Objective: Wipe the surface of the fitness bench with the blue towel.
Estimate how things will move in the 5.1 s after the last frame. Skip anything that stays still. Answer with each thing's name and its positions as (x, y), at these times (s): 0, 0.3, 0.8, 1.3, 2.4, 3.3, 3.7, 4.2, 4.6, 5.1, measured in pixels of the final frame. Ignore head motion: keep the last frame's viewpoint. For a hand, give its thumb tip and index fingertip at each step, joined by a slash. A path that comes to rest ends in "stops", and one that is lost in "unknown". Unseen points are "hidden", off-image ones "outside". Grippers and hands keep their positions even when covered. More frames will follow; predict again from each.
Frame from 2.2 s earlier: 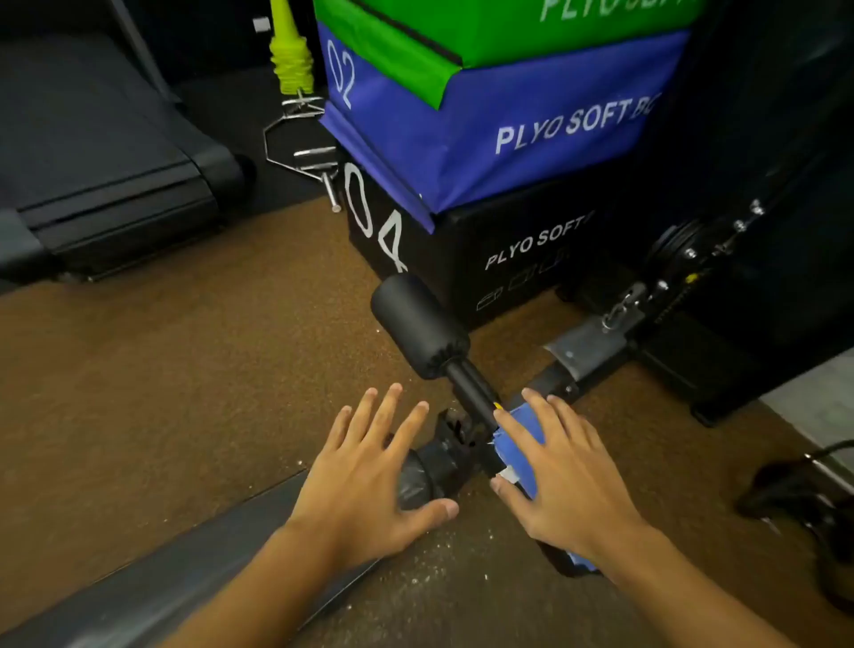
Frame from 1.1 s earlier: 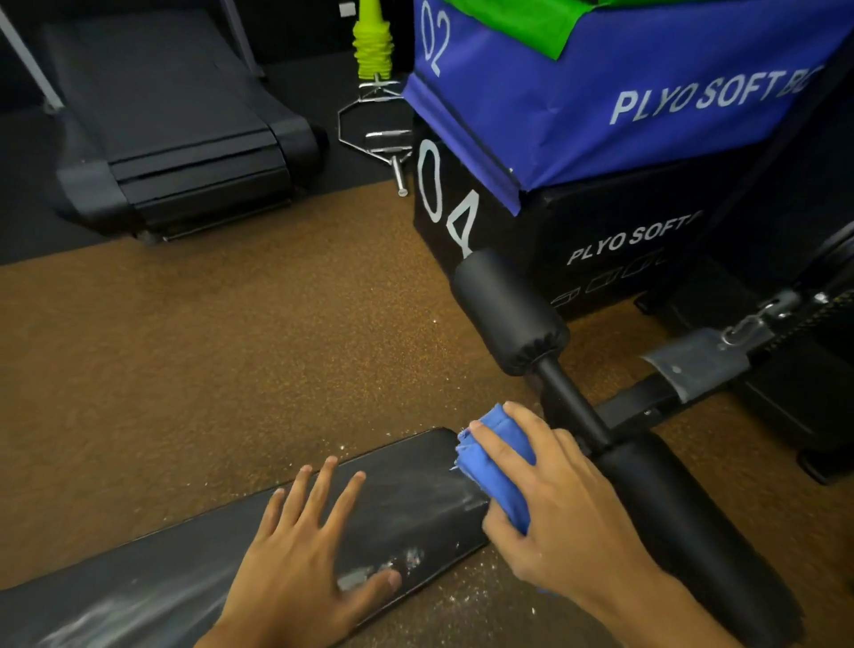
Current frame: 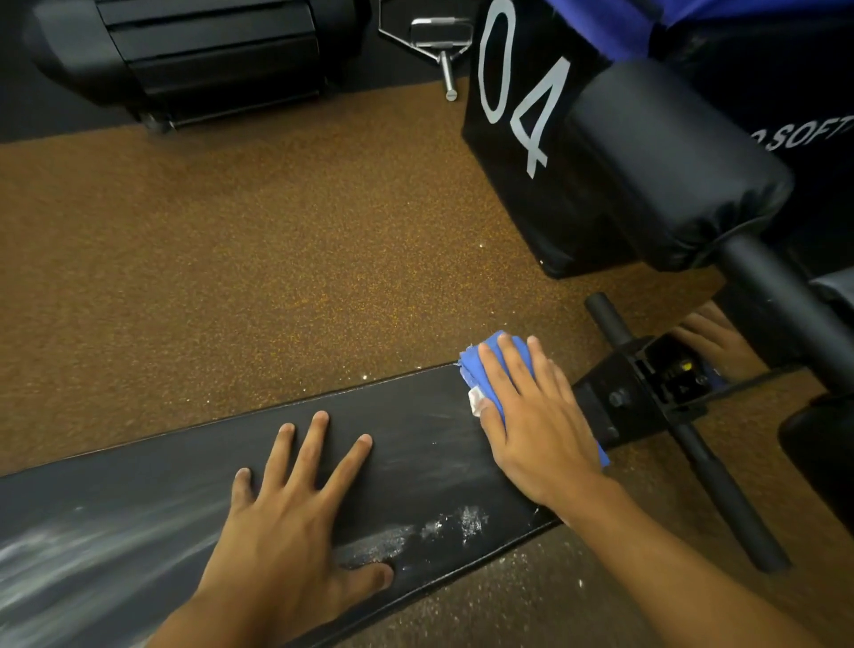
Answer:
blue towel: (488, 371) (497, 363) (478, 371) (483, 396) (474, 381) (482, 414) (487, 424) (502, 401) (482, 397) (460, 394)
left hand: (401, 576)/(367, 443) (398, 578)/(362, 449) (396, 573)/(365, 431) (396, 574)/(364, 431) (395, 570)/(363, 431) (397, 575)/(365, 433) (395, 576)/(366, 433) (397, 577)/(366, 434) (395, 580)/(366, 437) (314, 616)/(288, 450)
right hand: (486, 397)/(491, 348) (499, 389)/(505, 346) (484, 414)/(483, 360) (502, 454)/(490, 393) (487, 438)/(480, 379) (507, 465)/(497, 407) (510, 479)/(503, 418) (520, 445)/(524, 388) (500, 435)/(501, 382) (469, 437)/(470, 382)

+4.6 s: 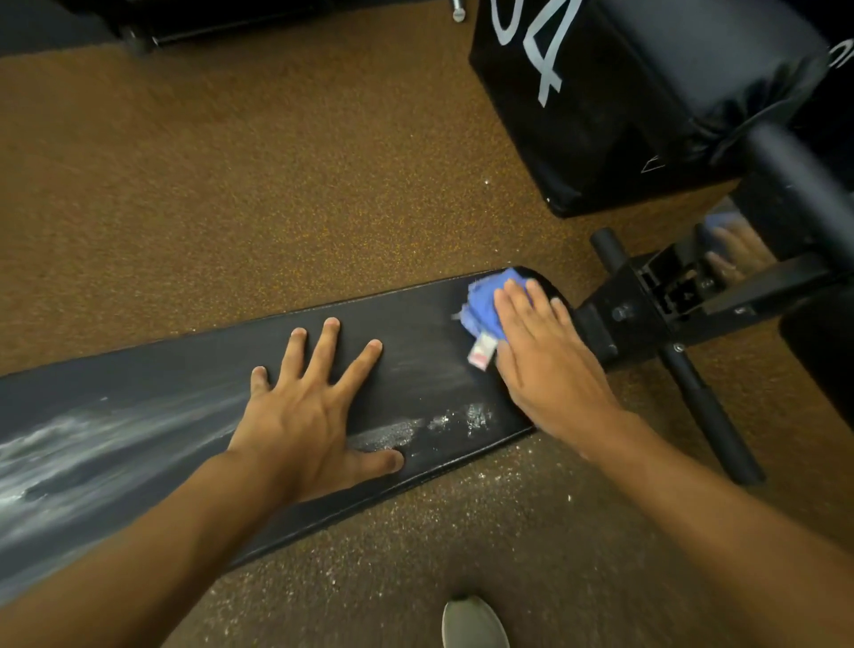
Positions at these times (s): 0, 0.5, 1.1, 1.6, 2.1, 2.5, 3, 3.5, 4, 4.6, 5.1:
blue towel: (488, 306) (468, 302) (465, 346) (468, 306) (439, 296) (463, 283) (453, 277) (401, 302) (386, 325) (411, 309) (413, 279)
left hand: (406, 459)/(376, 338) (332, 483)/(302, 344) (322, 489)/(299, 353) stops
right hand: (506, 341)/(508, 293) (475, 341)/(477, 292) (489, 393)/(481, 340) (486, 335)/(488, 288) (449, 331)/(454, 286) (469, 315)/(480, 272) (462, 313)/(467, 275) (415, 343)/(414, 301) (411, 368)/(403, 323) (434, 340)/(431, 300) (428, 302)/(430, 268)

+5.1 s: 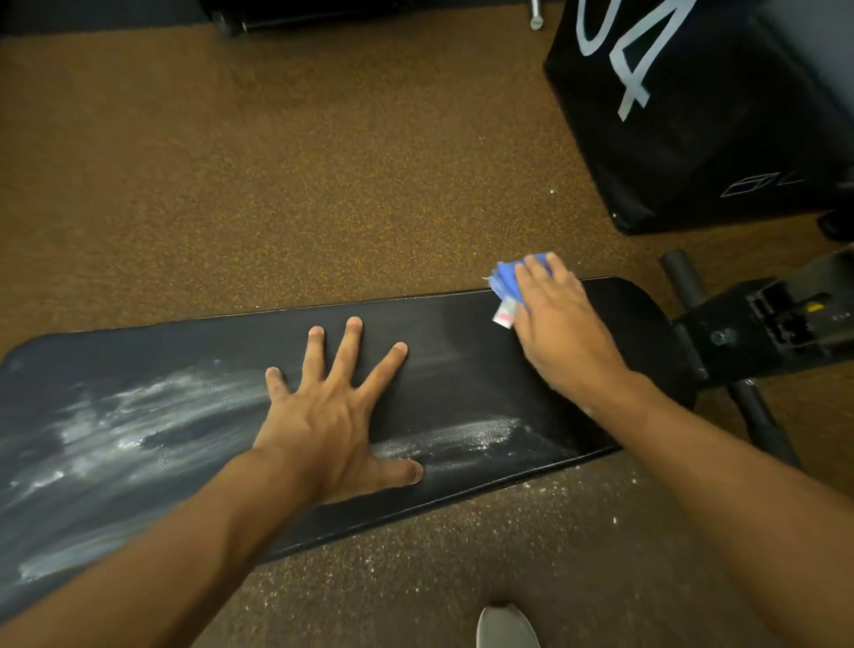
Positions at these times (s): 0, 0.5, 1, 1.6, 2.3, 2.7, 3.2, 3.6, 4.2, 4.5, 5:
blue towel: (511, 281) (488, 280) (472, 296) (474, 325) (460, 311) (449, 328) (424, 379) (399, 393) (448, 358) (417, 414) (401, 359)
left hand: (428, 475)/(404, 340) (409, 473)/(376, 330) (318, 499)/(296, 362) (315, 502)/(293, 363) (315, 503)/(296, 364) (313, 502)/(295, 363) (310, 502)/(294, 364) (312, 504)/(293, 365) (313, 501)/(293, 364) stops
right hand: (525, 305)/(528, 272) (502, 312)/(503, 277) (487, 333)/(487, 295) (505, 365)/(489, 319) (476, 351)/(472, 308) (462, 366)/(464, 320) (442, 429)/(435, 374) (420, 444)/(414, 386) (464, 396)/(465, 346) (444, 460)/(428, 405) (424, 397)/(419, 348)

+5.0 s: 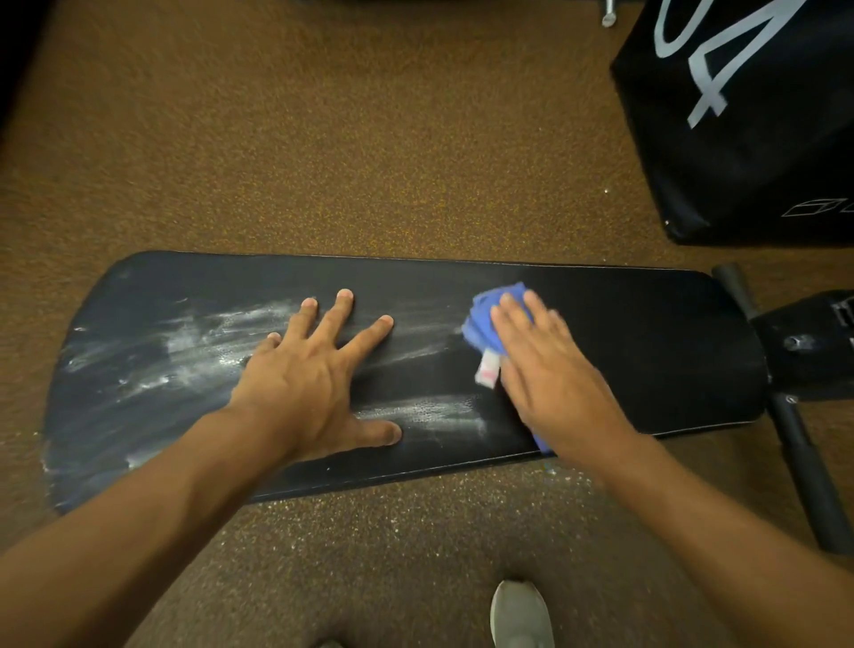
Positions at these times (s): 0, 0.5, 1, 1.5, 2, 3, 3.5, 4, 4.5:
blue towel: (488, 319) (482, 272) (449, 248) (427, 269) (411, 302) (434, 323) (421, 313) (420, 307) (442, 274)
left hand: (408, 433)/(392, 308) (408, 430)/(392, 308) (407, 427)/(391, 306) (405, 427)/(389, 306) (405, 426)/(389, 304) (248, 396)/(226, 257) (221, 429)/(208, 293) stops
right hand: (509, 357)/(506, 312) (492, 304)/(498, 262) (465, 277)/(465, 244) (445, 308)/(441, 267) (432, 350)/(421, 303) (450, 369)/(442, 320) (439, 356)/(432, 307) (441, 350)/(433, 303) (453, 308)/(457, 268)

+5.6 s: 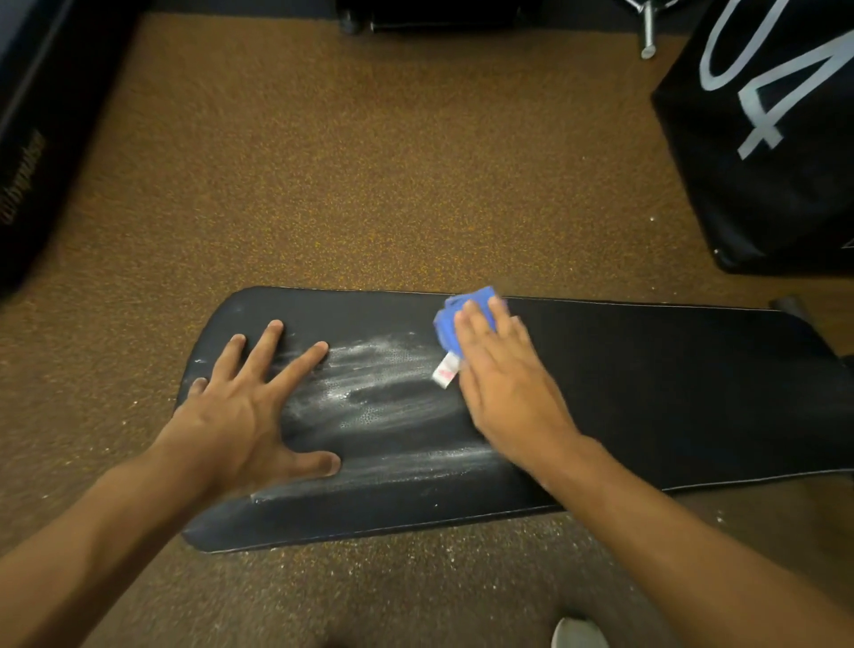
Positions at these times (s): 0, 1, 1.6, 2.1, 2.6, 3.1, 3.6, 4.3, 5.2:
blue towel: (458, 322) (427, 379) (504, 368) (504, 370) (471, 371) (462, 374) (425, 375) (372, 437) (322, 439)
left hand: (345, 464)/(324, 335) (344, 467)/(325, 336) (344, 465)/(321, 337) (344, 464)/(322, 338) (344, 464)/(322, 337) (344, 464)/(322, 339) (344, 464)/(322, 339) (291, 510)/(294, 357) (285, 513)/(294, 361)
right hand: (472, 363)/(471, 318) (451, 431)/(438, 377) (522, 414)/(513, 362) (515, 417)/(516, 367) (489, 414)/(483, 366) (477, 418)/(476, 367) (435, 416)/(441, 366) (394, 498)/(377, 436) (342, 500)/(328, 438)

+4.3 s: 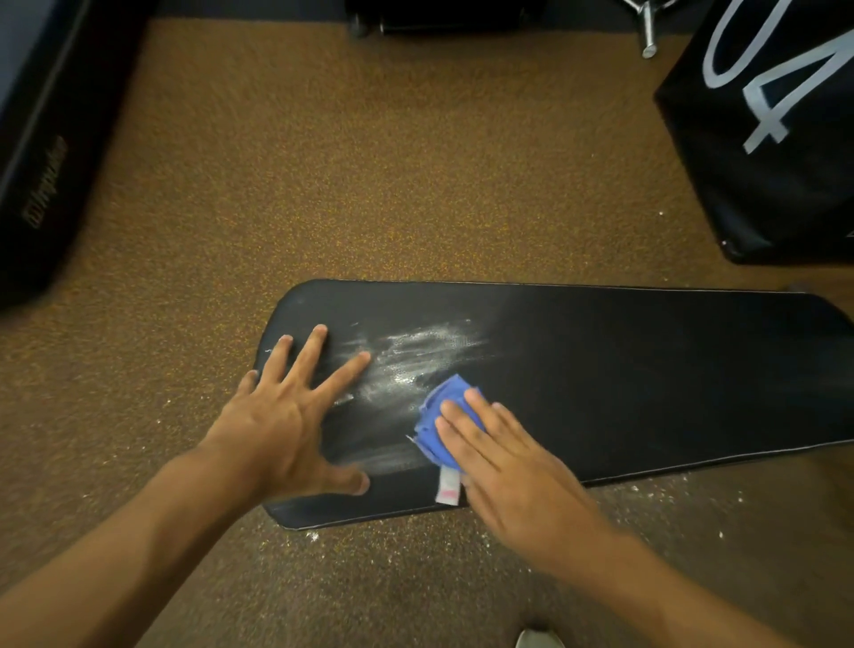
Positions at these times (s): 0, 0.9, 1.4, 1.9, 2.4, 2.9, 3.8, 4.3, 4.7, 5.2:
blue towel: (442, 418) (395, 421) (402, 420) (411, 394) (471, 350) (505, 305) (466, 322) (451, 311) (427, 342) (439, 310)
right hand: (467, 474)/(446, 418) (419, 477)/(400, 420) (432, 476)/(409, 419) (442, 439)/(424, 389) (496, 390)/(481, 346) (519, 336)/(516, 296) (486, 358)/(477, 314) (467, 347)/(462, 304) (451, 382)/(437, 336) (455, 344)/(448, 303)

